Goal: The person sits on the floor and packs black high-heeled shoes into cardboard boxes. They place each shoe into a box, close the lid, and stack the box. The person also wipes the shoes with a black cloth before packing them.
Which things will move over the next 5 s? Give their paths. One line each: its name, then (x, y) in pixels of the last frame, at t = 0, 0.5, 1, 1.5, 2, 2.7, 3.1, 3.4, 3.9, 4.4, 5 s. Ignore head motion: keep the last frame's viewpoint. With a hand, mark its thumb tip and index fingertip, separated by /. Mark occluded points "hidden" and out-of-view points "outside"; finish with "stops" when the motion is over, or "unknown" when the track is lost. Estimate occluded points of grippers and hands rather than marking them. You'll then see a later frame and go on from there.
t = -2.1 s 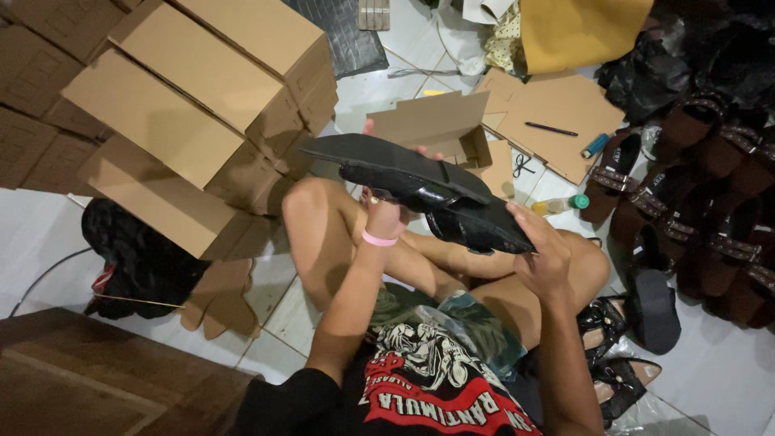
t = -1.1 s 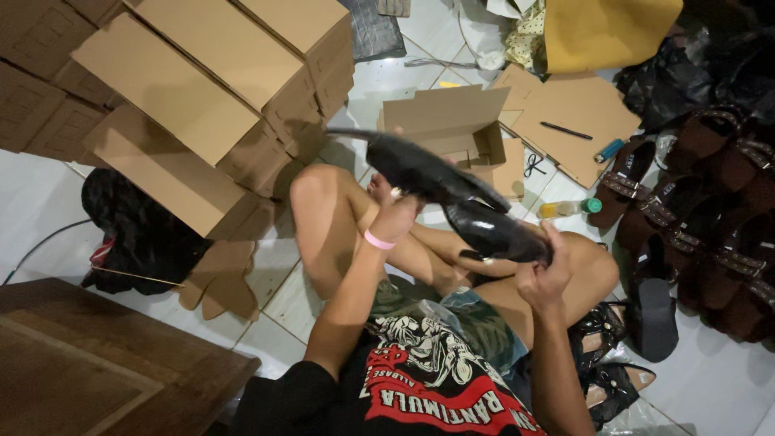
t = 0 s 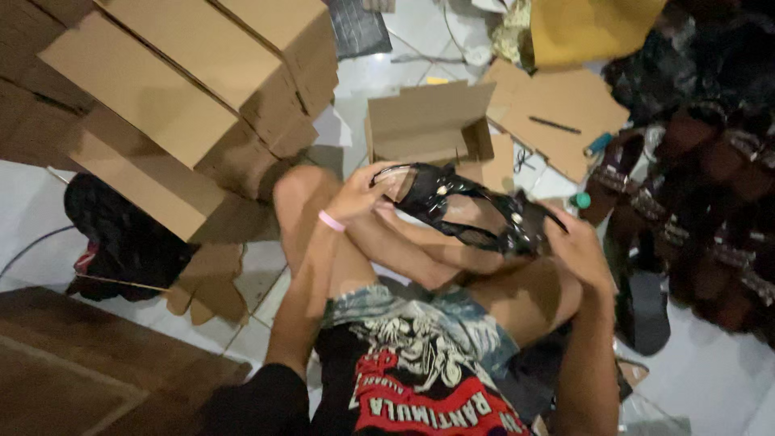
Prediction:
black pointed shoe with bow: (436, 201) (434, 151) (417, 166) hidden hidden hidden hidden hidden hidden hidden hidden
black pointed shoe with bow: (506, 225) (558, 203) (455, 150) (431, 159) (430, 158) (435, 156) (435, 156) (435, 156) (435, 156) hidden hidden
brown cardboard shoe box: (430, 131) (430, 131) (441, 145) (433, 145) (429, 151) (435, 151) (433, 146) (433, 147) (429, 148) (427, 151) (434, 155)
left hand: (395, 179)/(403, 162) (401, 178)/(401, 162) (399, 170)/(398, 123) (393, 177)/(403, 142) (392, 173)/(396, 157) (387, 169)/(384, 128) (400, 168)/(384, 125) (405, 173)/(383, 125) (409, 173)/(389, 133) (401, 171)/(368, 119) (409, 178)/(418, 168)
right hand: (549, 222)/(543, 206) (600, 224)/(591, 212) (509, 164)/(500, 148) (466, 161)/(459, 144) (467, 165)/(462, 149) (487, 169)/(487, 132) (476, 171)/(476, 130) (469, 169)/(479, 132) (429, 114)/(455, 46) (438, 174)/(423, 149) (473, 183)/(442, 162)

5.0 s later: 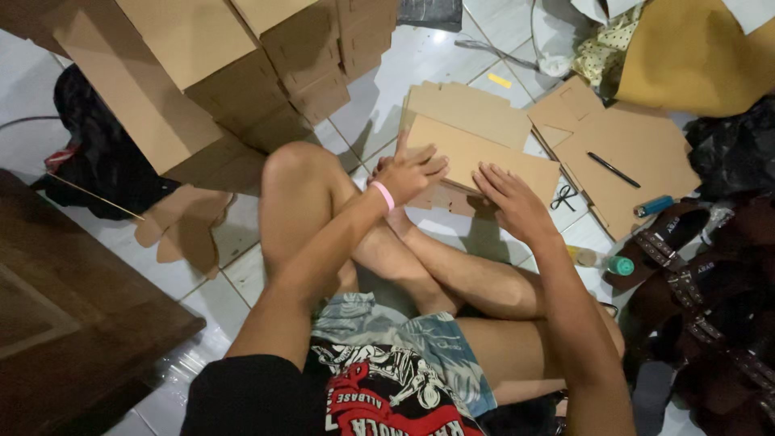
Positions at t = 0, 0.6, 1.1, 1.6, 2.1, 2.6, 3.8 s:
brown cardboard shoe box: (470, 163) (468, 162) (438, 146) (113, 34) (105, 68) stops
left hand: (433, 179)/(446, 170) (445, 183)/(451, 161) (458, 184)/(397, 144) (77, 61)/(102, 39) (331, 189)/(328, 160) (440, 183)/(448, 181) (449, 159)/(459, 145)
right hand: (499, 205)/(474, 172) (496, 198)/(476, 170) (459, 203)/(497, 156) (477, 184)/(483, 163) (469, 212)/(469, 195) (447, 224)/(452, 207) (498, 170)/(528, 154)

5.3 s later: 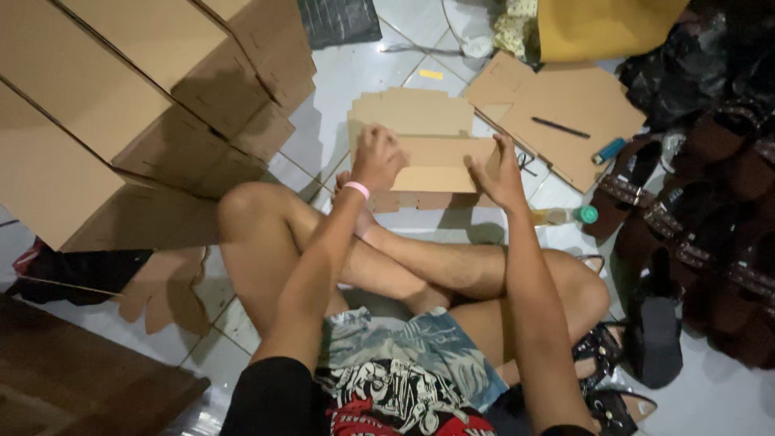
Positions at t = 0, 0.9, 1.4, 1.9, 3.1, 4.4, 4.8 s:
black cloth: hidden (502, 408) outside outside outside outside outside
left hand: (417, 153)/(406, 124) (367, 154)/(360, 141) (514, 415)/(538, 391) outside/(556, 419) (473, 389)/(483, 361) (501, 427)/(585, 392) outside
right hand: (462, 152)/(490, 120) (520, 379)/(550, 375) outside outside outside outside outside

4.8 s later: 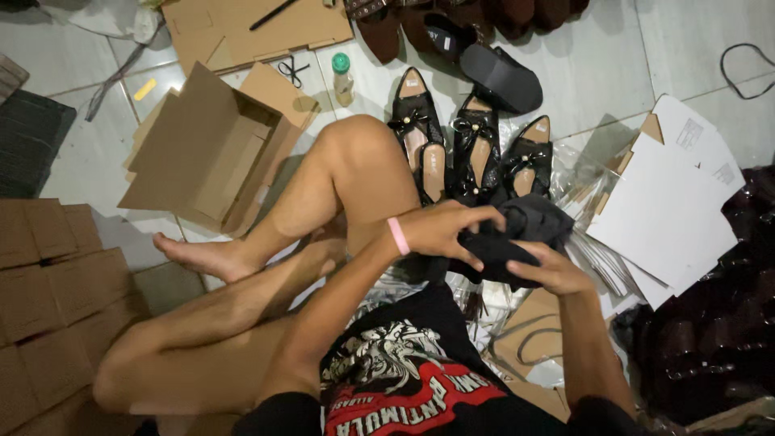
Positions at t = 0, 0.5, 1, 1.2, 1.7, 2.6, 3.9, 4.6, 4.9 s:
black cloth: (515, 240) (523, 253) (613, 383) (552, 306) (528, 255) (533, 197) (456, 167) (482, 180) (472, 182)
black pointed shoe with bow: (432, 179) (432, 179) (432, 179) (432, 179) (442, 183) (363, 197) (386, 280) stops
left hand: (479, 266)/(502, 234) (457, 191)/(475, 168) (496, 358)/(494, 339) (452, 301)/(449, 275) (438, 245)/(439, 218) (287, 190)/(302, 167) (364, 238)/(320, 205) (389, 158)/(395, 149) (453, 173)/(438, 142)
right hand: (511, 264)/(498, 249) (580, 300)/(572, 290) (757, 380)/(711, 357) (671, 290)/(637, 286) (534, 178)/(572, 162) (532, 123)/(546, 113) (417, 109)/(404, 68) (510, 148)/(495, 134) (502, 167)/(474, 137)

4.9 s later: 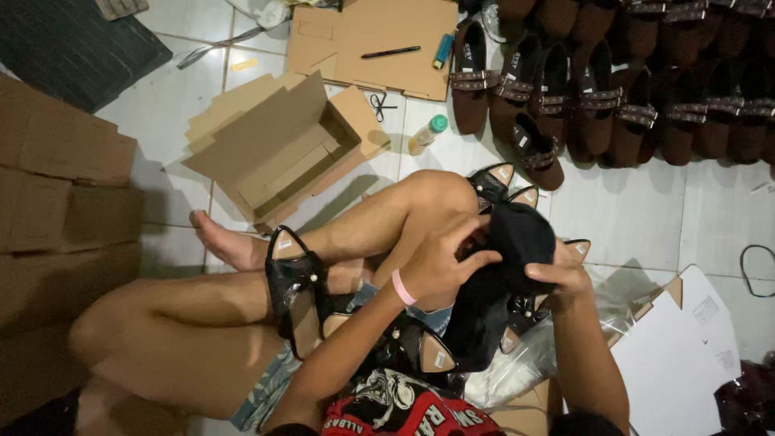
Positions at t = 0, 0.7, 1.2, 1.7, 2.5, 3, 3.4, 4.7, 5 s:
black cloth: (503, 272) (497, 253) (510, 288) (505, 231) (514, 252) (511, 238) (435, 255) (431, 267) (443, 242)
black pointed shoe with bow: (297, 291) (297, 291) (312, 271) (277, 246) (288, 231) (370, 195) (414, 197) (408, 216) (414, 212)
small bottle with green cap: (427, 134) (427, 134) (440, 126) (487, 110) (471, 108) (435, 128) stops
left hand: (495, 259)/(490, 225) (432, 254)/(428, 237) (307, 277)/(300, 242) (276, 240)/(243, 214) (282, 191)/(261, 168) (390, 160)/(371, 136) (434, 173)/(430, 149) (438, 201)/(429, 167) (437, 198)/(438, 169)
right hand: (533, 269)/(513, 230) (508, 179)/(508, 172) (446, 136)/(474, 122) (538, 77)/(536, 78) (485, 93)/(504, 71) (497, 215)/(511, 194) (431, 268)/(444, 250) (453, 275)/(444, 260) (449, 273)/(454, 256)

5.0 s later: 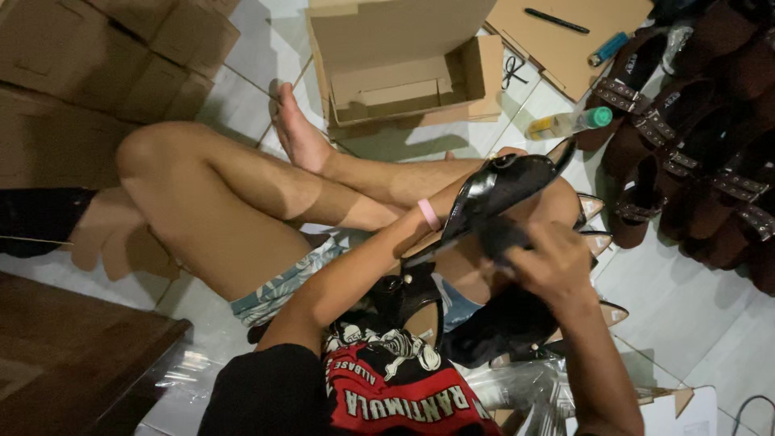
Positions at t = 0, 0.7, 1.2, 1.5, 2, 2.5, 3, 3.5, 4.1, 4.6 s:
black cloth: (499, 240) (494, 245) (506, 240) (497, 255) (551, 263) (518, 241) (508, 235) (512, 234) (501, 261) (445, 273)
black pointed shoe with bow: (496, 196) (498, 192) (491, 190) (482, 187) (491, 182) (496, 201) (495, 214) (483, 219) (471, 212) (367, 165)
left hand: (513, 195)/(527, 167) (510, 188)/(508, 138) (495, 188)/(498, 132) (484, 183)/(489, 125) (451, 175)/(496, 137) (489, 195)/(525, 152) (460, 204)/(493, 144) (452, 202)/(485, 137) (446, 192)/(465, 137) (372, 223)/(393, 197)
right hand: (487, 272)/(503, 259) (493, 261)/(519, 253) (489, 251)/(498, 234) (479, 262)/(494, 253) (519, 262)/(537, 258) (503, 246)/(532, 247) (492, 260)/(516, 252) (492, 252)/(519, 243) (502, 275)/(512, 273) (425, 295)/(435, 267)

